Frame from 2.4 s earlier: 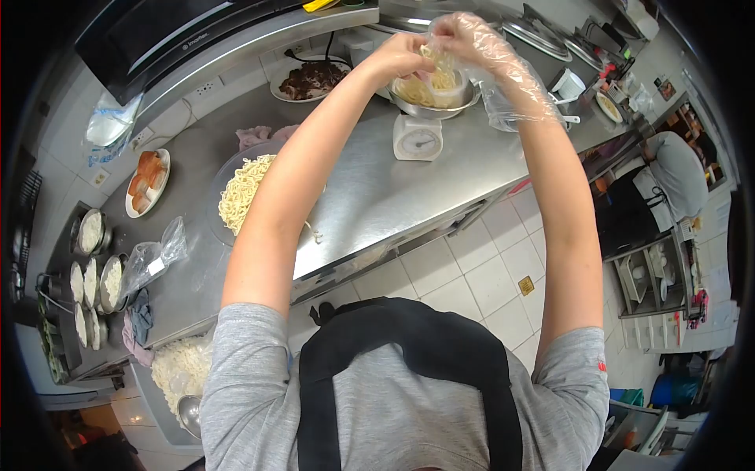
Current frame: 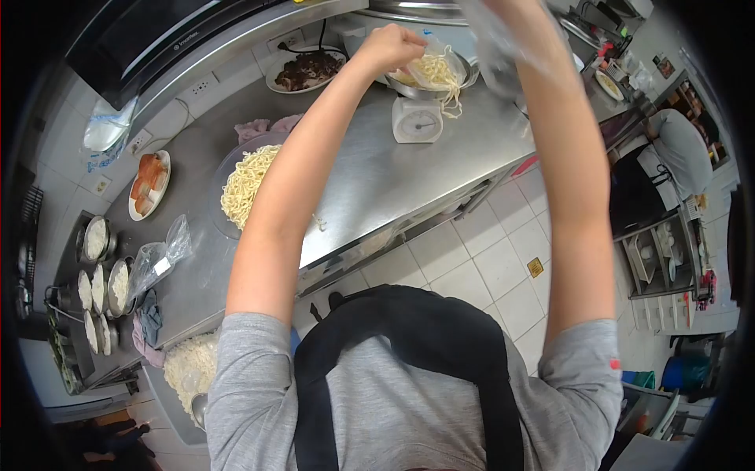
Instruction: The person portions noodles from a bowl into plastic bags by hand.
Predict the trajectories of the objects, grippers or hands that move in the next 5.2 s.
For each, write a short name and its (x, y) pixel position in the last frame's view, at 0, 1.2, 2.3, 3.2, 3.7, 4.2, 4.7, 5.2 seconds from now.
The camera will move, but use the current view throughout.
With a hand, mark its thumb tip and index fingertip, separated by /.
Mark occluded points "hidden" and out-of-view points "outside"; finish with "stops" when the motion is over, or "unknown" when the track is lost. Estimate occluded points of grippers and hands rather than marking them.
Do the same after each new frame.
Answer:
clear plastic bag of noodles: (432, 71) (178, 210) (187, 187) (199, 200) stops
left hand: (419, 50)/(419, 43) (145, 208)/(151, 176) (171, 198)/(168, 184) (152, 253)/(143, 238) (107, 146)/(111, 138) (103, 130)/(102, 130) (103, 135)/(97, 134) (105, 134)/(97, 134)
right hand: outside (123, 169)/(126, 160) (279, 162)/(278, 151) (233, 172)/(225, 158) (174, 190)/(157, 174) (127, 164)/(119, 150) (114, 180)/(104, 173) (116, 185)/(104, 179)

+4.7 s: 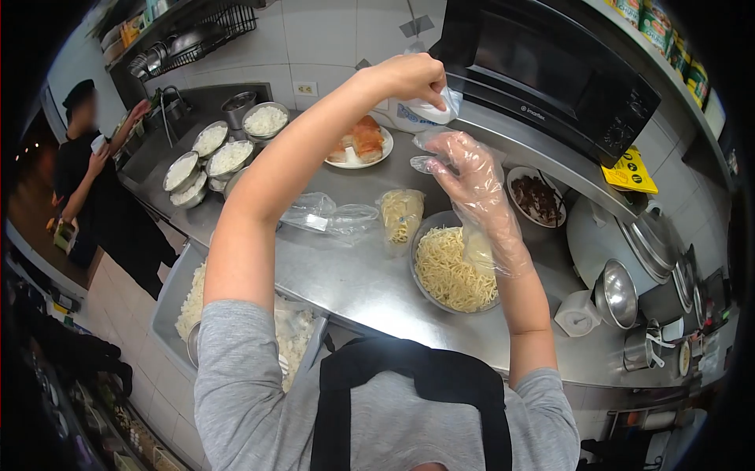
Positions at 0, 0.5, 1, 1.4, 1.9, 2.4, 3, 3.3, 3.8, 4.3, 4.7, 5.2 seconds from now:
clear plastic bag with blue print: hidden hidden hidden (434, 80) (431, 77) (400, 234) (462, 318) (476, 327) (474, 323) (412, 291) (399, 293) (370, 196)
left hand: (435, 97)/(428, 88) (432, 97)/(426, 86) (445, 100)/(432, 96) (450, 70)/(448, 59) (407, 18)/(412, 10) (386, 293)/(397, 300) (434, 302)/(437, 301) (460, 322)/(461, 322) (433, 308)/(429, 311) (377, 288)/(367, 286) (373, 276)/(388, 269) (321, 208)/(331, 182)
right hand: (433, 161)/(432, 143) (420, 161)/(418, 142) (417, 136)/(419, 103) (408, 122)/(424, 89) (407, 121)/(429, 91) (429, 261)/(427, 219) (486, 328)/(483, 317) (503, 331)/(506, 318) (521, 311)/(528, 305) (443, 278)/(446, 287) (416, 288)/(426, 291) (433, 261)/(441, 229)

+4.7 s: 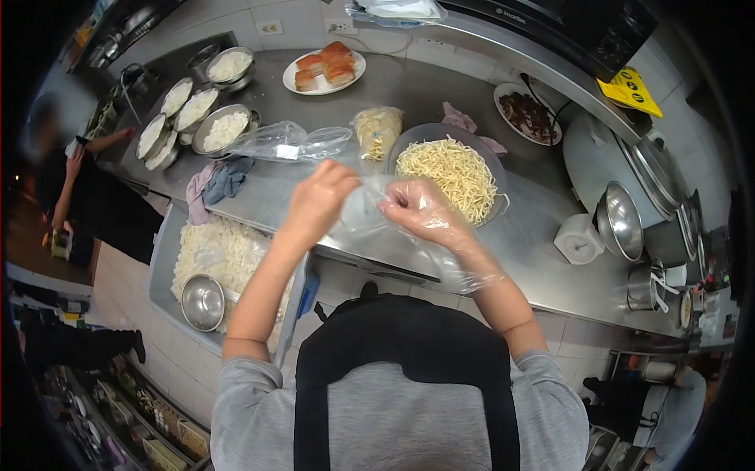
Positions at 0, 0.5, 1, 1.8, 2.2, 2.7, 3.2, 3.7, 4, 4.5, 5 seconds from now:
clear plastic bag with blue print: (369, 210) (326, 108) (312, 108) (335, 111) (349, 113) (350, 125) (342, 121) (334, 117) (331, 111) (401, 96) (436, 89)
handful of yellow noodles: hidden (434, 171) (473, 67) (509, 37) (521, 48) (463, 142) (438, 158) (535, 26) (534, 16) (480, 73) (444, 128)
left hand: (338, 194)/(354, 184) (274, 128)/(282, 101) (273, 110)/(282, 86) unknown
right hand: (386, 202)/(399, 206) (413, 177)/(419, 142) (492, 47)/(490, 30) unknown

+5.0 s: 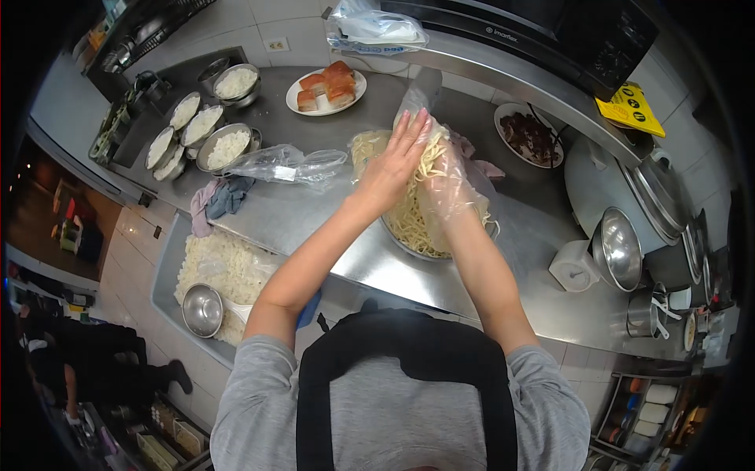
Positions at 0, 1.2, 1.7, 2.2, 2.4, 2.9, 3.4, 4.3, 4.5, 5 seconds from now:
clear plastic bag with blue print: (419, 118) (393, 28) (378, 32) (363, 36) (398, 116) (360, 135) (421, 170) (436, 161) (446, 157) (445, 106)
handful of yellow noodles: (429, 157) (417, 50) (406, 63) (391, 80) (409, 129) (389, 142) (421, 180) (432, 171) (441, 166) (437, 122)
left hand: (404, 159)/(431, 119) outside unknown
right hand: (436, 121)/(417, 114) (406, 184)/(412, 172) unknown

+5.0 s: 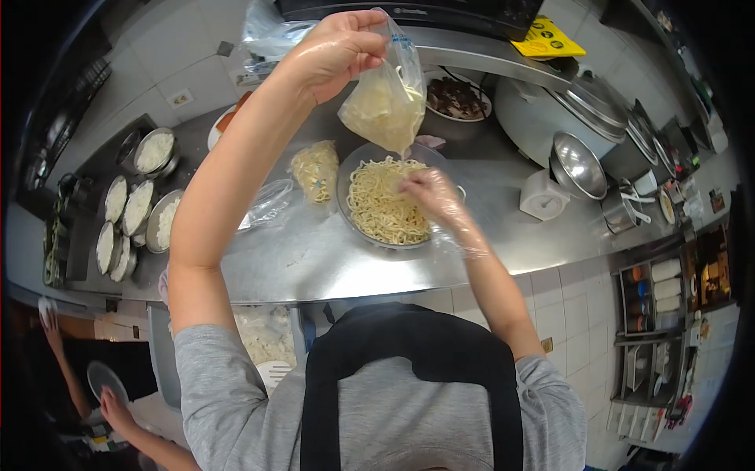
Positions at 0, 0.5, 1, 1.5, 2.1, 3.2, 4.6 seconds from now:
clear plastic bag with blue print: (386, 97) (377, 153) (388, 148) (347, 115) (369, 122) (610, 155) hidden
handful of yellow noodles: (383, 114) (376, 164) (385, 159) (347, 131) (367, 137) (604, 164) hidden
left hand: (388, 43)/(383, 17) (378, 114)/(389, 83) (379, 118)/(400, 89) (331, 76)/(342, 44) (357, 84)/(372, 51) (619, 125)/(617, 106) unknown
right hand: (403, 182)/(403, 184) outside (410, 90)/(413, 87) (403, 177)/(399, 183) (396, 170)/(400, 153) (603, 179)/(598, 178) unknown

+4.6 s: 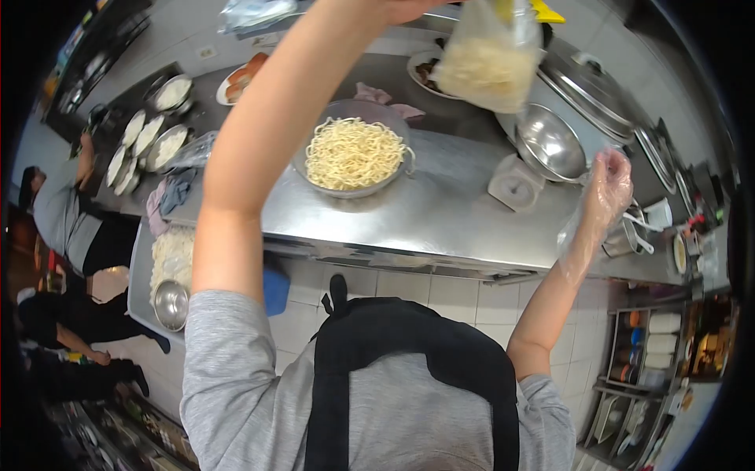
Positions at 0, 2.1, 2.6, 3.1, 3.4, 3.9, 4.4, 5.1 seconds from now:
clear plastic bag with blue print: hidden (283, 134) (280, 133) (289, 134) (285, 135) (261, 98) (240, 54) (272, 65)
handful of yellow noodles: hidden (283, 146) (281, 146) (288, 146) (286, 149) (262, 111) (242, 65) (272, 77)

